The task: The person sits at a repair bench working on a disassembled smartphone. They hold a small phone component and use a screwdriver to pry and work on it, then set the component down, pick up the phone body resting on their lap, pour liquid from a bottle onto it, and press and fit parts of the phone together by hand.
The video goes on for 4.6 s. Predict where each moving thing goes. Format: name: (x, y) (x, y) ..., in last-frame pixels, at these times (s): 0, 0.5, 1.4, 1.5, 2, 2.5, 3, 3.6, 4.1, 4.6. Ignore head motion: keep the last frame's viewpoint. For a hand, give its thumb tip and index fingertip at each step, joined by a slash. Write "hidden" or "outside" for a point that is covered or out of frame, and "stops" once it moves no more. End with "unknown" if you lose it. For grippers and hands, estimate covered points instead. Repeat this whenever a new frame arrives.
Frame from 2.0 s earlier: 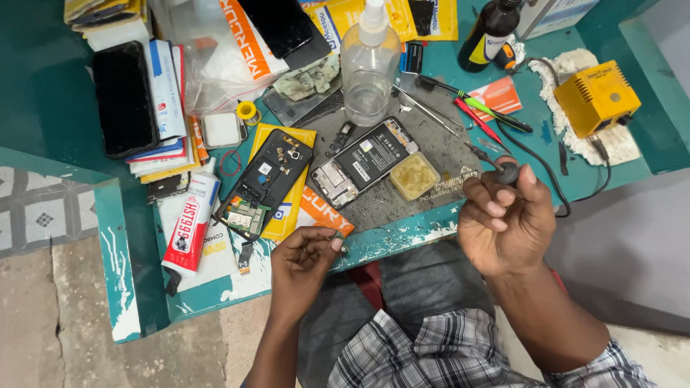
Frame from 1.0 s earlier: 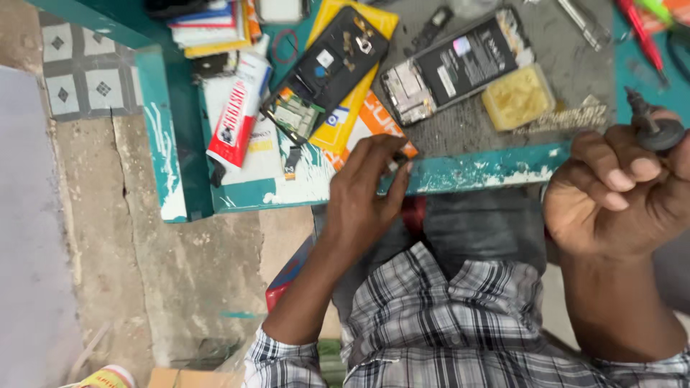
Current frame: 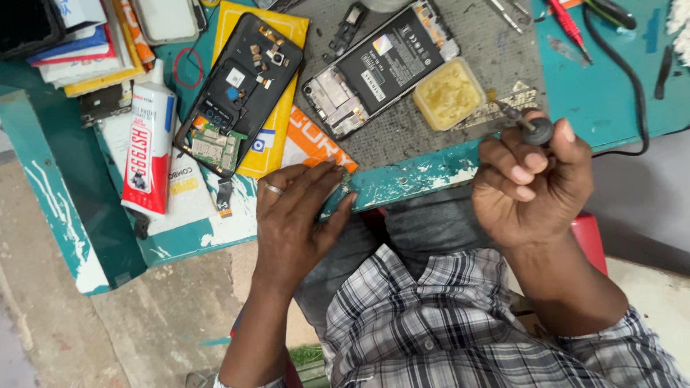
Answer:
yellow-handled soldering iron: (535, 129) (509, 202) (431, 243) (431, 242) (428, 239) (432, 246) stops
left hand: (350, 197)/(337, 172) (349, 199)/(315, 157) (348, 200)/(309, 159) (348, 200)/(308, 159) (348, 203)/(312, 165) (348, 204)/(315, 168) (349, 204)/(314, 167) (349, 204)/(315, 173) stops
right hand: (566, 131)/(539, 143) (488, 200)/(497, 177) (416, 247)/(414, 227) (414, 252)/(411, 229) (409, 255)/(404, 226) (417, 261)/(411, 230) stops

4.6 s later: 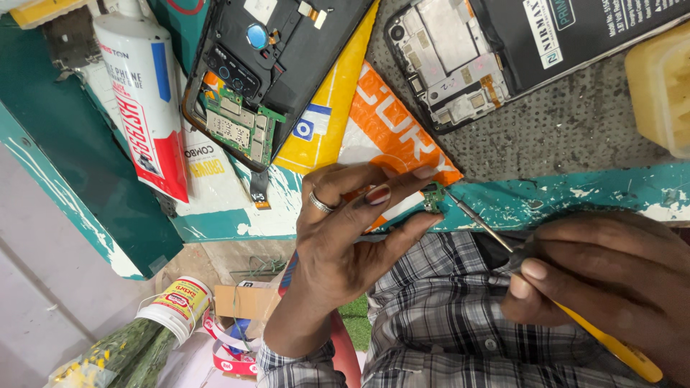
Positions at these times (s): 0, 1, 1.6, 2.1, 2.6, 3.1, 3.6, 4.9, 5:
right hand: (512, 295)/(524, 263) (509, 293)/(521, 265) (514, 294)/(525, 272) (507, 303)/(519, 269) (513, 299)/(523, 267) (509, 302)/(521, 267) (510, 309)/(516, 266) (510, 305)/(522, 266) (508, 302)/(523, 267)

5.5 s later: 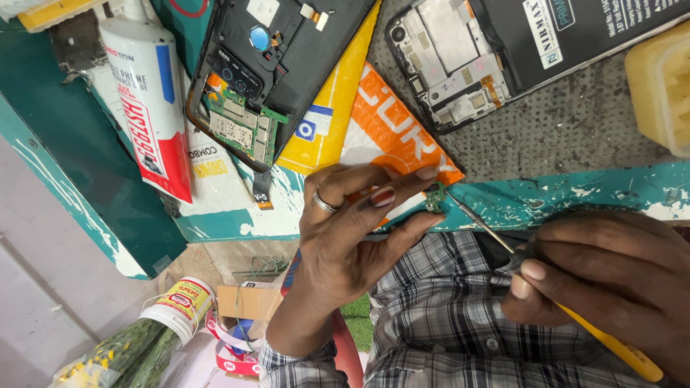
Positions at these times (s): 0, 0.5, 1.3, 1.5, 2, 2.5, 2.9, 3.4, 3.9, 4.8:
small green circuit board: (434, 197) (434, 197) (431, 200) (416, 217) outside outside outside (515, 276) (533, 266) (536, 257)
yellow-handled soldering iron: (546, 288) (545, 289) (594, 288) (632, 269) outside outside outside (649, 257) (677, 220) (681, 212)
left hand: (438, 221)/(394, 189) (439, 221)/(393, 191) (438, 219)/(366, 188) (434, 228)/(321, 229) outside outside (469, 352)/(299, 313) (472, 299)/(354, 190) (518, 340)/(362, 304) (535, 314)/(373, 310)
right hand: (514, 291)/(522, 264) (517, 283)/(521, 261) (557, 271)/(587, 261) (618, 265)/(653, 236) outside outside outside (557, 239)/(644, 254) (570, 221)/(672, 204) (575, 224)/(677, 202)

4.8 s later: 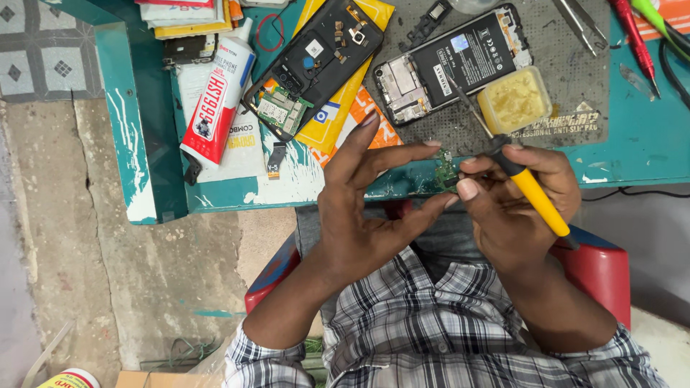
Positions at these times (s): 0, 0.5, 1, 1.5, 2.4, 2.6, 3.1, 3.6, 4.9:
small green circuit board: (446, 172) (394, 161) (391, 153) stops
yellow-handled soldering iron: (513, 164) (528, 146) (506, 193) (466, 222) stops
left hand: (449, 201)/(369, 120) (401, 175)/(341, 123) (394, 175)/(340, 121) (396, 176)/(350, 123) (399, 176)/(354, 120) (399, 175)/(353, 123) stops
right hand: (469, 184)/(509, 156) (565, 146)/(533, 147) (493, 193)/(504, 178) (453, 216)/(459, 204) (447, 235)/(440, 206) (444, 229)/(443, 203) (448, 230)/(444, 210) (444, 234)/(444, 208) (445, 222)/(448, 208)

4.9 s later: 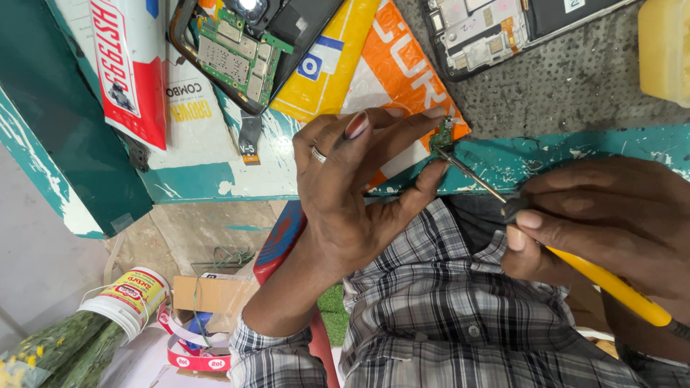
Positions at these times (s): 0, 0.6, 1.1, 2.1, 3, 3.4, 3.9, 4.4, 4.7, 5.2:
small green circuit board: (442, 135) (442, 134) (442, 135) (442, 134) (441, 135) (442, 134) (443, 134) (442, 135) (440, 138) (577, 217)
yellow-handled soldering iron: (539, 235) (538, 236) (538, 236) (537, 237) (539, 238) (538, 237) (538, 240) (538, 242) (632, 251) outside
right hand: (510, 224)/(521, 216) (509, 228)/(519, 219) (508, 227)/(518, 218) (508, 226)/(517, 218) (511, 226)/(516, 219) (508, 226)/(516, 220) (510, 228)/(515, 221) (507, 228)/(513, 219) (592, 247)/(602, 227) (625, 227)/outside

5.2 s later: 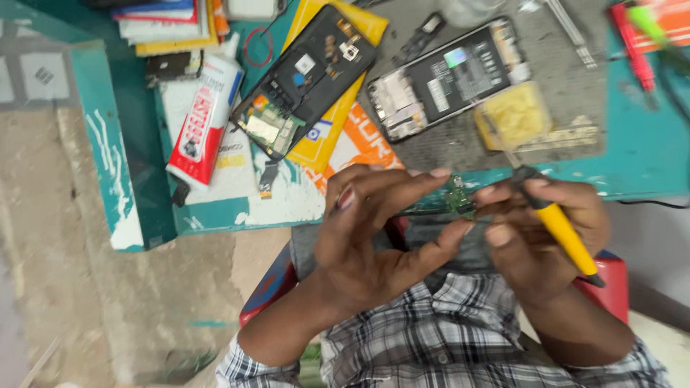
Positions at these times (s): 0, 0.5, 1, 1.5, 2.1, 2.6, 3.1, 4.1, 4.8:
small green circuit board: (458, 197) (483, 237) (492, 245) (492, 242) (489, 243) (481, 222) (380, 166) (246, 163) (228, 160)
yellow-handled soldering iron: (539, 196) (564, 228) (573, 235) (579, 234) (596, 252) (588, 215) (590, 150) (489, 84) (425, 184)
left hand: (460, 228)/(366, 187) (482, 273)/(377, 272) (489, 285)/(395, 293) (490, 281)/(384, 269) (479, 275)/(384, 249) (458, 236)/(459, 211) (377, 195)/(360, 135) (271, 197)/(206, 159) (259, 194)/(196, 156)
right hand: (503, 225)/(536, 193) (510, 249)/(567, 226) (520, 252)/(579, 233) (524, 243)/(586, 229) (526, 240)/(596, 241) (512, 213)/(560, 198) (617, 177)/(612, 139) (503, 120)/(468, 80) (407, 203)/(425, 161)

